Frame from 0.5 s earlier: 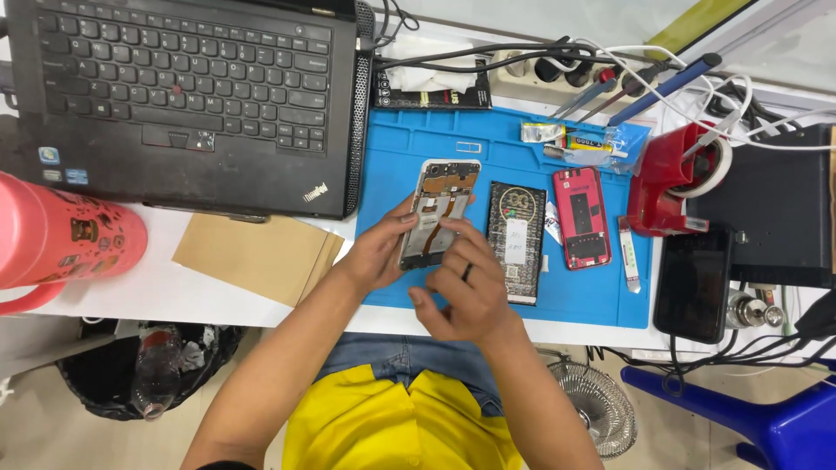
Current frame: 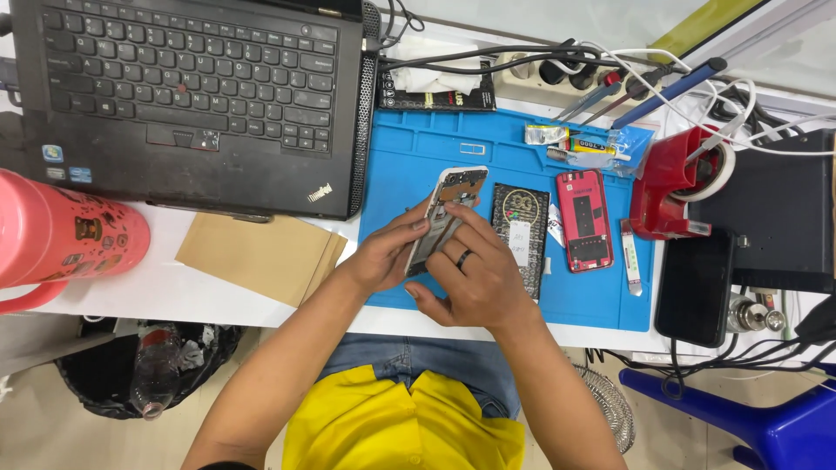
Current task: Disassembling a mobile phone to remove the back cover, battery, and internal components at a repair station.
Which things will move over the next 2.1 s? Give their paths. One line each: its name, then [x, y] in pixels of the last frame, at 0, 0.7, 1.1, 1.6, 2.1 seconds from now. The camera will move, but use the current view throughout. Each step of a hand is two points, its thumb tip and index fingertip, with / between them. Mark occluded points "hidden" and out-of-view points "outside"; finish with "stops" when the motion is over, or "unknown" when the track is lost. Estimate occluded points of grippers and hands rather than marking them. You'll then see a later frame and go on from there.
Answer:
right hand: [400, 280]/[435, 271] [449, 301]/[449, 301] [423, 297]/[436, 289] [416, 292]/[438, 282] [422, 293]/[445, 278]

